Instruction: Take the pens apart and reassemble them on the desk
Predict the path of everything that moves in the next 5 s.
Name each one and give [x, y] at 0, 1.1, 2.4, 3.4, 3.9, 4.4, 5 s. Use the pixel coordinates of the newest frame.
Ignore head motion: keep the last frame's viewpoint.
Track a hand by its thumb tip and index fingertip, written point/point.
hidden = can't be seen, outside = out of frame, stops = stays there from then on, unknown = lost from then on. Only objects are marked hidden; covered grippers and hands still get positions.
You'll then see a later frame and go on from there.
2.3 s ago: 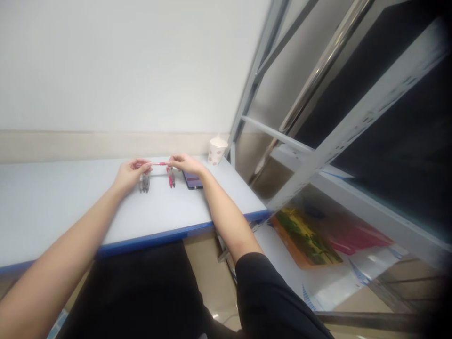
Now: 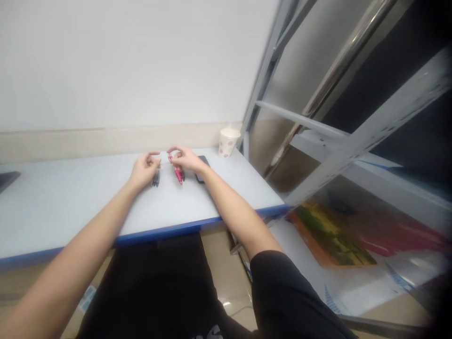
red pen: [175, 169] [180, 162] [192, 152] [172, 169] [175, 171] stops
black pen: [157, 177] [157, 177] [153, 168] [149, 165] [147, 156] [149, 153] [152, 156]
left hand: [162, 160]/[161, 156] [163, 172]/[158, 172] [161, 171]/[157, 174] [159, 161]/[155, 167] [156, 155]/[152, 157] [145, 145]/[145, 147] [156, 155]/[153, 155]
right hand: [170, 162]/[168, 155] [179, 151]/[178, 142] [190, 141]/[191, 133] [171, 160]/[169, 155] [174, 160]/[172, 157] [156, 158]/[170, 169] [166, 152]/[174, 167]

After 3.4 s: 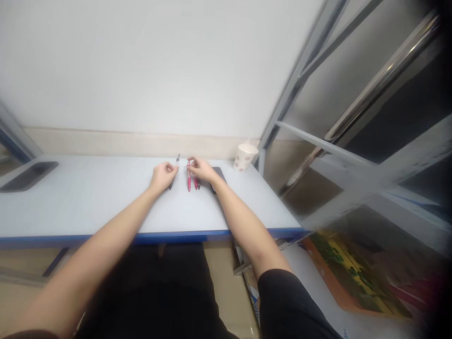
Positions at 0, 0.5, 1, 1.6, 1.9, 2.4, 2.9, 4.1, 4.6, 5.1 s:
black pen: [175, 170] [175, 163] [181, 161] [182, 163] [184, 166] [184, 168] [183, 168] [187, 161] [188, 162] [185, 169]
left hand: [177, 167]/[173, 172] [176, 161]/[172, 163] [168, 151]/[167, 152] [177, 161]/[173, 161] [179, 167]/[177, 169] [178, 166]/[174, 176] [179, 166]/[175, 176] [180, 168]/[180, 170] stops
right hand: [188, 167]/[187, 162] [191, 167]/[189, 165] [177, 164]/[188, 176] [186, 159]/[191, 174] [188, 157]/[198, 174] [188, 165]/[192, 173] [188, 169]/[192, 169] [200, 150]/[201, 149] [196, 155]/[197, 154] [190, 159]/[197, 171]

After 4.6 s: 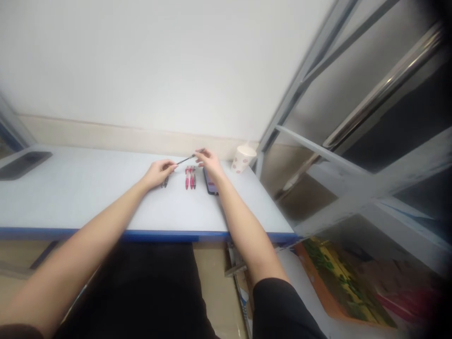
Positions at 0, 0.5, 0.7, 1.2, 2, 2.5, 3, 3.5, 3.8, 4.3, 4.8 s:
black pen: [184, 160] [180, 167] [180, 165] [183, 167] [183, 169] [182, 162] [181, 165] [185, 174] [188, 169] [194, 164] [211, 157]
left hand: [177, 167]/[177, 170] [180, 169]/[179, 168] [179, 168]/[178, 166] [180, 170]/[181, 171] [182, 173]/[182, 173] [177, 162]/[175, 157] [170, 156]/[165, 155] [176, 161]/[174, 156] [168, 161]/[168, 164] [174, 171]/[167, 173] [169, 173]/[167, 171]
right hand: [194, 154]/[195, 153] [187, 158]/[194, 171] [186, 163]/[190, 162] [193, 161]/[199, 169] [191, 165]/[200, 175] [192, 159]/[198, 172] [183, 165]/[192, 179] [178, 168]/[177, 156] [184, 166]/[186, 152] [190, 156]/[194, 147] [210, 148]/[216, 142]

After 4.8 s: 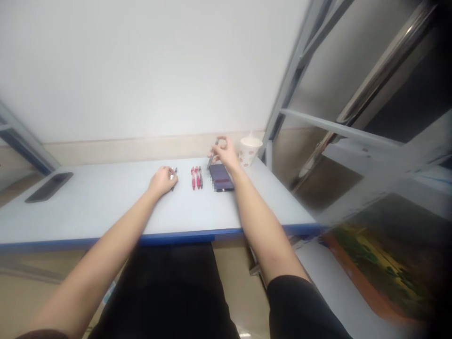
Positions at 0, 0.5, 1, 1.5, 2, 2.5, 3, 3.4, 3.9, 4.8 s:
black pen: [213, 155] [216, 152] [194, 172] [191, 173] [192, 177] [190, 179] stops
gray pen: [174, 178] [174, 178] [175, 176] [169, 179] [166, 173] [166, 168] [164, 167] [168, 163] [174, 167] [177, 171]
left hand: [175, 177]/[173, 175] [176, 179]/[174, 173] [180, 179]/[175, 183] [177, 176]/[173, 184] [175, 170]/[172, 180] [173, 165]/[176, 172] [175, 164]/[172, 165] [167, 157]/[169, 163] [179, 167]/[178, 173] [181, 169]/[178, 180]
right hand: [210, 146]/[216, 139] [214, 144]/[219, 138] [189, 160]/[192, 155] [185, 161]/[191, 154] [186, 165]/[190, 160] [185, 167]/[186, 162] [180, 167]/[187, 175] [184, 158]/[193, 173] [190, 155]/[198, 172] [188, 168]/[193, 172]

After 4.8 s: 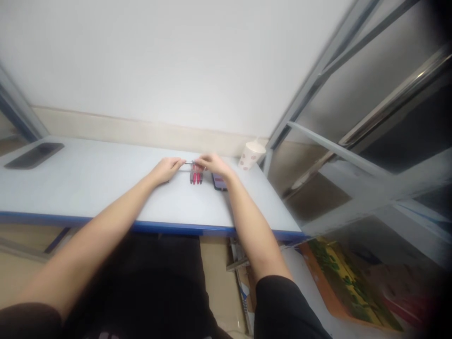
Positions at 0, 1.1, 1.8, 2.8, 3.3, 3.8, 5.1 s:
left hand: [185, 161]/[179, 172] [186, 165]/[183, 168] [183, 164]/[184, 164] [184, 165]/[185, 169] [184, 165]/[185, 166] stops
right hand: [193, 161]/[197, 166] [196, 152]/[197, 152] [203, 148]/[205, 150] [194, 161]/[195, 157] [191, 158]/[201, 171] [188, 163]/[194, 167] [193, 162]/[196, 167]

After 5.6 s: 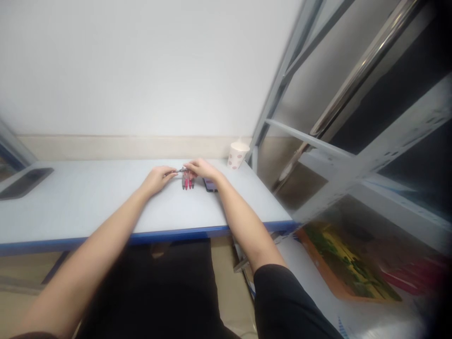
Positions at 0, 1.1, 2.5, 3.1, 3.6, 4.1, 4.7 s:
gray pen: [180, 170] [180, 169] [179, 181] [185, 177] [183, 175] [183, 173] [208, 154]
white pen: hidden hidden hidden hidden [162, 174] [170, 175] [171, 176]
left hand: [177, 174]/[178, 174] [177, 171]/[178, 171] [174, 168]/[176, 164] [169, 171]/[171, 173] [165, 178]/[165, 169] [169, 173]/[165, 160] [173, 176]/[168, 161]
right hand: [182, 167]/[187, 173] [185, 168]/[187, 174] [171, 175]/[175, 171] [182, 168]/[181, 164] [182, 166]/[182, 160] [181, 164]/[184, 158] [208, 144]/[213, 139]

